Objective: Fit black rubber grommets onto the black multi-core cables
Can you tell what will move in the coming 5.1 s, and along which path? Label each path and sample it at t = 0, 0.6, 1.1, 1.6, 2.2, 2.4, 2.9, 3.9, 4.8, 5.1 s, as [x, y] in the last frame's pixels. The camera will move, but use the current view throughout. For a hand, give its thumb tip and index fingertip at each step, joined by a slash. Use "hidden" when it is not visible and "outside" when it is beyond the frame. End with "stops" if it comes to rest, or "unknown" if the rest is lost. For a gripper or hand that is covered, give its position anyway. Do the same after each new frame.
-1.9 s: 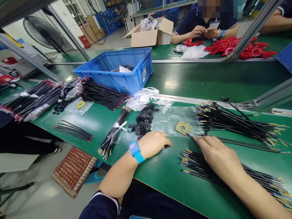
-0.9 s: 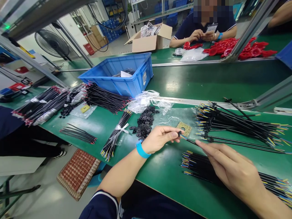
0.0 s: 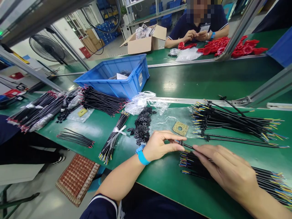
black multi-core cable: [211, 160] [213, 165] [213, 165] [223, 158] [230, 156] [229, 134] hidden hidden hidden hidden
black rubber grommet: [181, 143] [189, 157] [189, 157] [199, 147] [207, 146] [207, 126] hidden hidden hidden hidden
black multi-core cable: hidden hidden hidden hidden hidden hidden hidden [211, 155] [201, 150] [204, 143]
left hand: [188, 150]/[187, 140] [191, 166]/[194, 151] [192, 166]/[195, 152] [176, 145]/[175, 124] [157, 126]/[156, 113] [152, 125]/[151, 122] [147, 145]/[147, 141] [185, 149]/[184, 145] [170, 138]/[162, 138] [166, 149]/[169, 142]
right hand: [198, 151]/[194, 146] [197, 157]/[189, 159] [193, 157]/[190, 164] [206, 151]/[202, 148] [214, 149]/[209, 146] [218, 132]/[211, 125] [204, 156]/[206, 158] [199, 150]/[197, 151] [196, 147]/[191, 143] [200, 141]/[195, 137]

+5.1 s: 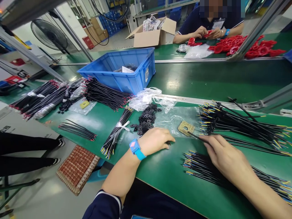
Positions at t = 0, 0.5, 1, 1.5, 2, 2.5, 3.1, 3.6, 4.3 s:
black multi-core cable: [212, 146] [217, 150] [218, 152] [218, 158] [224, 159] [228, 161] [226, 171] [224, 172] [247, 144]
black rubber grommet: [168, 143] [172, 139] [177, 135] [180, 135] [184, 142] [190, 146] [200, 158] [201, 163] [216, 133]
left hand: [170, 148]/[173, 141] [169, 148]/[169, 150] [182, 143]/[182, 135] [187, 141]/[181, 132] [191, 151]/[185, 140] [198, 154]/[193, 143] [201, 168]/[200, 136] [203, 174]/[202, 136] [186, 143]/[172, 110]
right hand: [207, 143]/[202, 138] [209, 143]/[205, 138] [216, 150]/[205, 136] [216, 156]/[208, 147] [223, 160]/[208, 146] [221, 159]/[216, 149] [211, 162]/[204, 159] [207, 165]/[201, 166] [225, 135]/[221, 132]

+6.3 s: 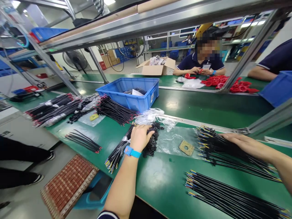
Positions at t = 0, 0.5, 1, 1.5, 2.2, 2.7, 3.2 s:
black multi-core cable: hidden hidden [219, 172] [219, 170] [220, 170] [218, 172] [220, 179]
black rubber grommet: hidden hidden [166, 134] [173, 140] [179, 144] [184, 151] [187, 160]
left hand: [152, 131]/[151, 128] [155, 137]/[156, 136] [166, 137]/[168, 132] [176, 146]/[174, 135] [183, 150]/[179, 142] [186, 158]/[183, 149] [195, 170]/[190, 160]
right hand: [225, 135]/[220, 137] [213, 178]/[207, 172] [208, 165]/[204, 161] [205, 162]/[200, 156] [211, 164]/[204, 153] [214, 170]/[206, 157] [214, 177]/[202, 164]

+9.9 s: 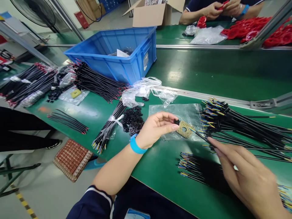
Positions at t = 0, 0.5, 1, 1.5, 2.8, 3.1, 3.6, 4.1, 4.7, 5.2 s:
black multi-core cable: [224, 154] [224, 161] [225, 164] [231, 178] [231, 179] [254, 151] hidden hidden hidden hidden
black rubber grommet: [177, 122] [186, 135] [190, 144] [200, 159] [204, 164] [223, 141] hidden hidden hidden hidden
black multi-core cable: hidden hidden hidden hidden hidden hidden hidden hidden [214, 155] [226, 156]
left hand: [182, 128]/[176, 121] [190, 140]/[186, 132] [196, 151]/[193, 141] [205, 166]/[203, 156] [209, 175]/[209, 146] [191, 146]/[185, 119] [136, 104]/[136, 101] [146, 100]/[145, 99] [152, 97]/[151, 97] [176, 117]/[178, 105]
right hand: [216, 151]/[208, 138] [220, 161]/[213, 145] [221, 168]/[212, 150] [215, 167]/[210, 162] [213, 169]/[207, 165] [231, 148]/[226, 143] unknown

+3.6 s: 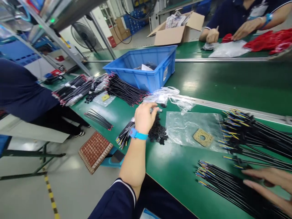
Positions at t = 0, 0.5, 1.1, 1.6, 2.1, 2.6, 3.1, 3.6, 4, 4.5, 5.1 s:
black multi-core cable: hidden hidden [237, 167] [251, 166] [268, 179] [269, 183] [267, 184] [288, 188] [275, 195] [266, 191] [256, 187]
black rubber grommet: hidden hidden hidden [192, 114] [217, 137] [221, 137] [221, 136] [224, 151] [228, 162] [223, 168] [221, 171]
left hand: [157, 108]/[157, 106] [164, 106]/[162, 105] [170, 103]/[170, 103] [196, 121]/[198, 111] [224, 140]/[216, 133] [224, 139]/[214, 135] [224, 137]/[212, 136] [236, 165]/[220, 148] [238, 178]/[228, 161] [224, 178]/[223, 166] [218, 177]/[222, 171]

